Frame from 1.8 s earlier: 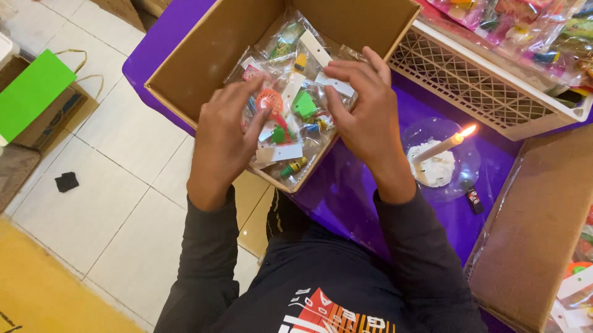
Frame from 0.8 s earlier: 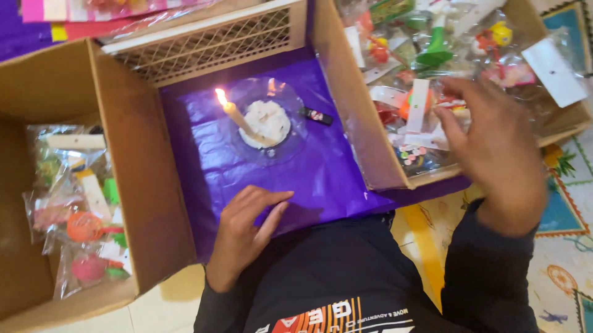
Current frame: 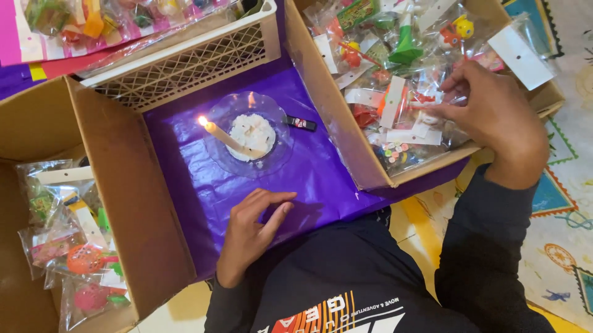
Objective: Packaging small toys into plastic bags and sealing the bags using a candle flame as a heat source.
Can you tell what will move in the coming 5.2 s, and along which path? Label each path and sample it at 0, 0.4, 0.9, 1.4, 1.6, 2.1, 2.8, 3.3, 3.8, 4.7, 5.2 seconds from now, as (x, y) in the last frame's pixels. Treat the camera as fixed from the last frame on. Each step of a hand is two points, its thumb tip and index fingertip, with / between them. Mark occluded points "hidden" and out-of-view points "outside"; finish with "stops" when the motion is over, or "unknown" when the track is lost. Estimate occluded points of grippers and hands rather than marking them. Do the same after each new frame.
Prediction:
bagged yellow and red duck toy: (422, 109) (384, 103) (299, 176) (256, 209) (252, 214) (253, 215) (248, 210) (256, 216) (256, 232) (257, 213) (265, 218)
left hand: (290, 205)/(295, 196) (303, 187)/(297, 160) (307, 191)/(300, 154) (266, 223)/(249, 182) (240, 214)/(242, 176) (247, 202)/(250, 194) (252, 204)/(248, 191) (252, 199)/(248, 189) (249, 192)/(257, 170) (256, 202)/(258, 199) (266, 203)/(258, 195)
right hand: (428, 110)/(448, 89) (398, 111)/(407, 54) (315, 171)/(313, 106) (271, 172)/(271, 166) (269, 175)/(266, 168) (264, 176)/(262, 167) (262, 181)/(257, 167) (264, 179)/(260, 171) (248, 193)/(236, 176) (260, 180)/(257, 173) (258, 176)/(255, 174)

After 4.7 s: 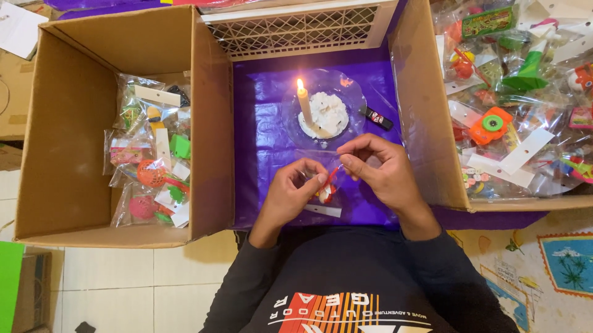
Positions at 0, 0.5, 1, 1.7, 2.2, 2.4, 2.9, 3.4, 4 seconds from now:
bagged yellow and red duck toy: (325, 188) (329, 196) (330, 200) (328, 206) stops
left hand: (328, 177)/(330, 174) (334, 181)/(328, 171) (326, 177)/(324, 166) (326, 186)/(322, 175) (316, 182)/(313, 175) (314, 180)/(309, 169) (313, 177)/(313, 176) (309, 184)/(310, 175) (307, 184)/(310, 176)
right hand: (343, 157)/(341, 150) (343, 152)/(338, 150) (338, 170)/(333, 152) (336, 183)/(325, 162) (335, 192)/(331, 170) (339, 192)/(336, 169) (333, 188)/(317, 177) (343, 185)/(325, 175) (349, 180)/(338, 174)

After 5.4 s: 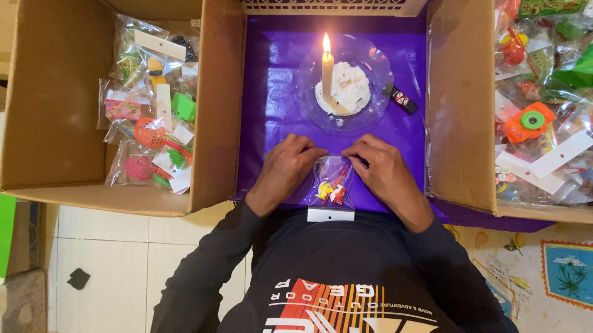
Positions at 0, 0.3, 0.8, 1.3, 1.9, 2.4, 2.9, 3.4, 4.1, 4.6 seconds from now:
left hand: (318, 155)/(323, 155) (314, 159)/(322, 160) (316, 160)/(321, 161) (318, 164)/(323, 159) (314, 168)/(321, 163) (314, 169)/(323, 159) (305, 165)/(320, 159) (296, 166)/(319, 155) (296, 166)/(318, 154) (309, 163)/(316, 158)
right hand: (350, 157)/(343, 154) (352, 161)/(344, 157) (352, 164)/(345, 162) (354, 165)/(348, 164) (332, 169)/(330, 156) (337, 162)/(336, 159) (351, 162)/(351, 162) (354, 164)/(354, 163) (352, 164)/(355, 163) (349, 159)/(354, 163)

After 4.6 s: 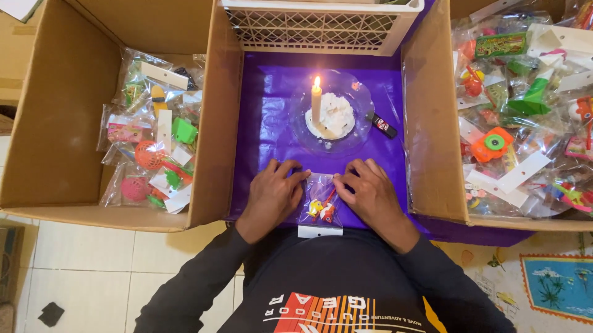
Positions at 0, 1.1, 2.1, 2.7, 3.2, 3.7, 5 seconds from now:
left hand: (300, 184)/(307, 179) (316, 181)/(310, 176) (309, 181)/(312, 185) (311, 185)/(311, 184) (308, 187)/(310, 188) (309, 185)/(311, 187) (305, 189)/(310, 185)

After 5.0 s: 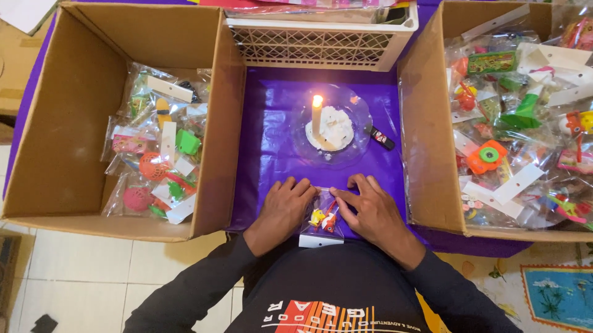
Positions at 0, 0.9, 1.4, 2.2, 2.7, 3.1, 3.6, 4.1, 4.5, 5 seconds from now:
bagged yellow and red duck toy: (322, 216) (323, 217) (323, 216) (320, 217) (322, 215) (322, 215) (317, 215) (322, 202) (315, 187) (309, 172)
left hand: (307, 200)/(312, 197) (311, 200)/(318, 195) (305, 204)/(316, 195) (305, 205)/(316, 194) (305, 202)/(316, 192) (298, 200)/(312, 192) (312, 190)/(310, 187) (310, 184)/(309, 176) (305, 168)/(302, 160) (295, 149)/(297, 145)
right hand: (337, 200)/(336, 196) (340, 198)/(338, 196) (343, 199)/(342, 196) (324, 202)/(323, 191) (345, 196)/(344, 194) (340, 194)/(344, 194) (335, 192)/(339, 191) (327, 190)/(327, 176) (319, 171)/(322, 169) (322, 145)/(326, 151)

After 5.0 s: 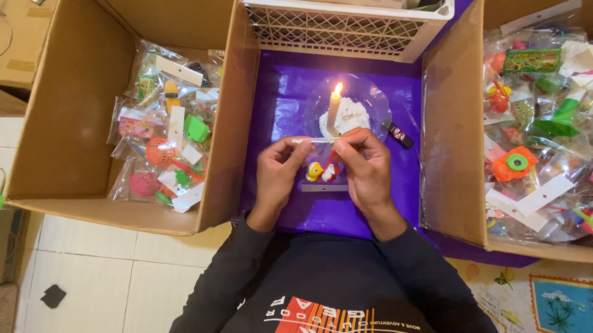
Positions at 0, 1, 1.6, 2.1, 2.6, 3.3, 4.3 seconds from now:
bagged yellow and red duck toy: (322, 168) (312, 146) (313, 149) (311, 148) (310, 145) stops
left hand: (310, 143)/(311, 139) (297, 116)/(296, 114) (300, 116)/(298, 118) (298, 114)/(295, 115) (296, 112)/(291, 115) (287, 107)/(287, 120) (290, 108)/(290, 119)
right hand: (339, 141)/(343, 148) (338, 118)/(341, 127) (337, 112)/(341, 122) (337, 113)/(339, 116) (337, 110)/(339, 114) (331, 104)/(336, 113) (334, 103)/(345, 118)

